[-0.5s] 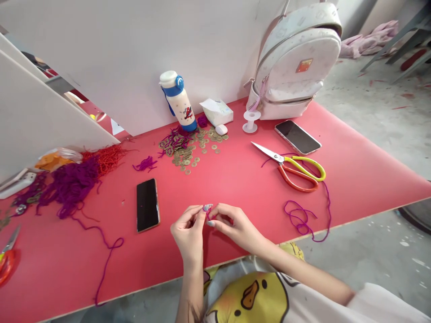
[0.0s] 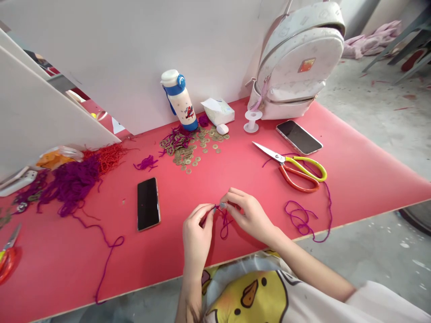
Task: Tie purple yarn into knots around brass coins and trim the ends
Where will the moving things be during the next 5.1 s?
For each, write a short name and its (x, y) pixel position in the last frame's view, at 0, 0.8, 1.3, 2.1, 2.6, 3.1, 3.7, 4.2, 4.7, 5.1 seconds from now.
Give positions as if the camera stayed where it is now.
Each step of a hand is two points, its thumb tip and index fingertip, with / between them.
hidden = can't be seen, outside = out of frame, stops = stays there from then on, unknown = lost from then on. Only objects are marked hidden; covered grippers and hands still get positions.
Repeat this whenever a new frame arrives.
left hand: (211, 211)/(217, 208) (213, 209)/(219, 208) (212, 208)/(219, 206) (214, 208)/(220, 209) (214, 211)/(220, 211) (213, 215)/(219, 215) (214, 215)/(214, 214) (217, 216)/(215, 215) (222, 216)/(217, 212) (224, 217)/(225, 218)
right hand: (225, 203)/(222, 210) (223, 201)/(221, 207) (220, 200)/(218, 205) (222, 201)/(219, 207) (226, 202)/(221, 206) (223, 221)/(236, 229) (222, 213)/(223, 212) (219, 219)/(222, 223) (238, 196)/(231, 201) (241, 185)/(232, 189)

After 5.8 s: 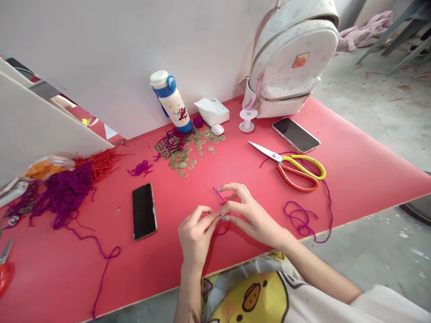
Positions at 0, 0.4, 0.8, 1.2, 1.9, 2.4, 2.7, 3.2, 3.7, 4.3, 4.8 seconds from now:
short purple yarn strand being knotted: (222, 215) (224, 217) (227, 220) (225, 231) (214, 216) (216, 214) (223, 213) (227, 212) (229, 212) (228, 213) (226, 215)
left hand: (217, 214)/(222, 215) (219, 218)/(224, 213) (223, 216)/(228, 216) (222, 227)/(224, 233) (211, 207)/(214, 209) (212, 208)/(216, 210) (217, 213)/(223, 210) (221, 211)/(226, 213) (224, 212)/(228, 212) (222, 214)/(229, 212) (221, 216)/(229, 215)
right hand: (226, 213)/(221, 218) (224, 210)/(227, 215) (223, 221)/(230, 220) (228, 211)/(232, 224) (231, 228)/(214, 220) (220, 224)/(223, 232) (230, 205)/(227, 212) (232, 202)/(229, 210) (233, 203)/(230, 210) (230, 206)/(226, 209) (228, 212)/(227, 216)

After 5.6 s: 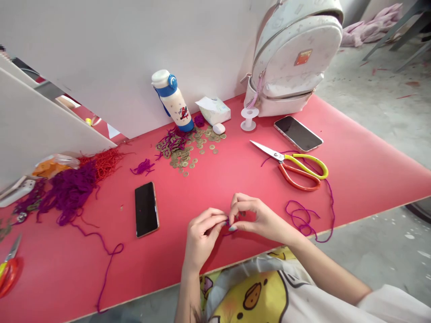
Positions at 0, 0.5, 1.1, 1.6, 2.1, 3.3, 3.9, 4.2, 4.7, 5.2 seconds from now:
short purple yarn strand being knotted: (227, 223) (221, 212) (220, 210) (221, 217) (226, 223) (223, 216) (220, 217) (226, 216) (214, 214) (213, 214)
left hand: (223, 219)/(231, 224) (218, 214)/(224, 215) (216, 209)/(218, 210) (220, 220)/(218, 219) (224, 222)/(218, 218) (222, 217)/(226, 220) (215, 212)/(219, 214) (224, 216)/(225, 220) (208, 205)/(209, 207) (211, 207)/(213, 210)
right hand: (227, 226)/(230, 227) (248, 187)/(260, 208) (219, 212)/(219, 216) (224, 219)/(223, 223) (237, 206)/(233, 221) (227, 215)/(225, 222) (218, 214)/(224, 220) (227, 197)/(237, 212) (228, 204)/(222, 207) (212, 222)/(215, 227)

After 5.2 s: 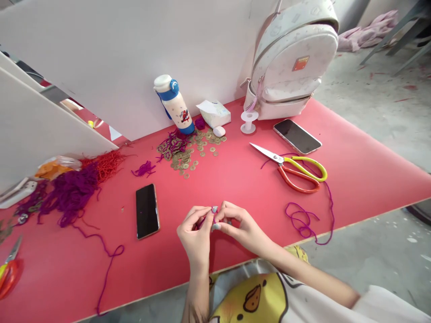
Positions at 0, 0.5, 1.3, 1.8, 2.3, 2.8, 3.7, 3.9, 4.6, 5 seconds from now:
short purple yarn strand being knotted: (214, 215) (223, 214) (224, 213) (225, 210) (225, 215) (222, 222) (220, 216) (219, 214) (227, 216) (228, 216)
left hand: (212, 208)/(214, 212) (215, 214)/(222, 212) (219, 215)/(224, 215) (219, 209)/(228, 209) (220, 214)/(229, 216) (217, 220)/(225, 223) (216, 215)/(217, 215) (217, 214)/(217, 214) (224, 217)/(219, 216) (224, 219)/(226, 212)
right hand: (213, 223)/(216, 229) (229, 204)/(226, 211) (228, 204)/(224, 208) (225, 204)/(226, 207) (222, 213)/(226, 215) (222, 219)/(224, 223) (223, 220)/(223, 216) (220, 218)/(223, 221) (228, 218)/(228, 219) (248, 196)/(252, 216)

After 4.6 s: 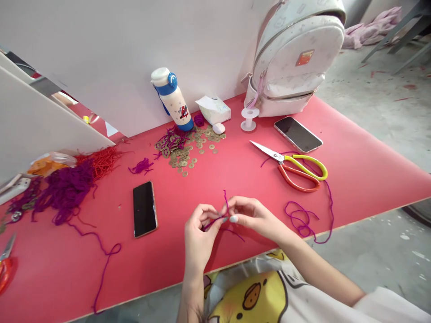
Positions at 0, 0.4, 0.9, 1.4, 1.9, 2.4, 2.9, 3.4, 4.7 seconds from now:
short purple yarn strand being knotted: (226, 215) (227, 216) (218, 213) (226, 220) (221, 220) (231, 223) (219, 216) (214, 208) (221, 203)
left hand: (222, 216)/(218, 215) (223, 218)/(225, 211) (214, 210)/(217, 213) (224, 218)/(229, 222) (216, 214)/(220, 217) (230, 224)/(230, 228) (211, 209)/(214, 211) (211, 202)/(214, 208) (216, 202)/(221, 204)
right hand: (227, 217)/(227, 218) (248, 196)/(252, 216) (231, 207)/(233, 208) (228, 212)/(228, 222) (222, 216)/(227, 226) (232, 204)/(241, 219) (229, 212)/(223, 212) (213, 218)/(216, 220) (226, 195)/(223, 198)

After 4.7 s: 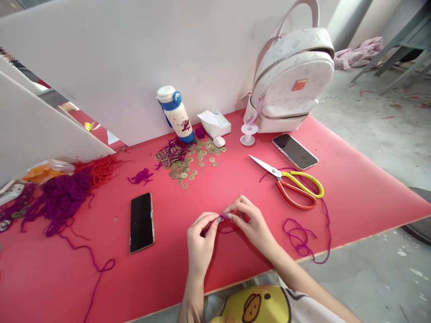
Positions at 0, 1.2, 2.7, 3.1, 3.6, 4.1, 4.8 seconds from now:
short purple yarn strand being knotted: (222, 219) (222, 225) (221, 220) (216, 222) (218, 224) (218, 226) (215, 226)
left hand: (217, 218)/(222, 220) (217, 222)/(224, 225) (216, 219)/(217, 222) (215, 220)/(216, 222) (217, 224)/(218, 227) (217, 227)/(220, 225) (214, 225)/(211, 223)
right hand: (227, 211)/(224, 214) (221, 220)/(223, 221) (234, 212)/(234, 209) (219, 232)/(220, 236) (220, 234)/(220, 239) (231, 215)/(231, 230) (223, 223)/(229, 240)

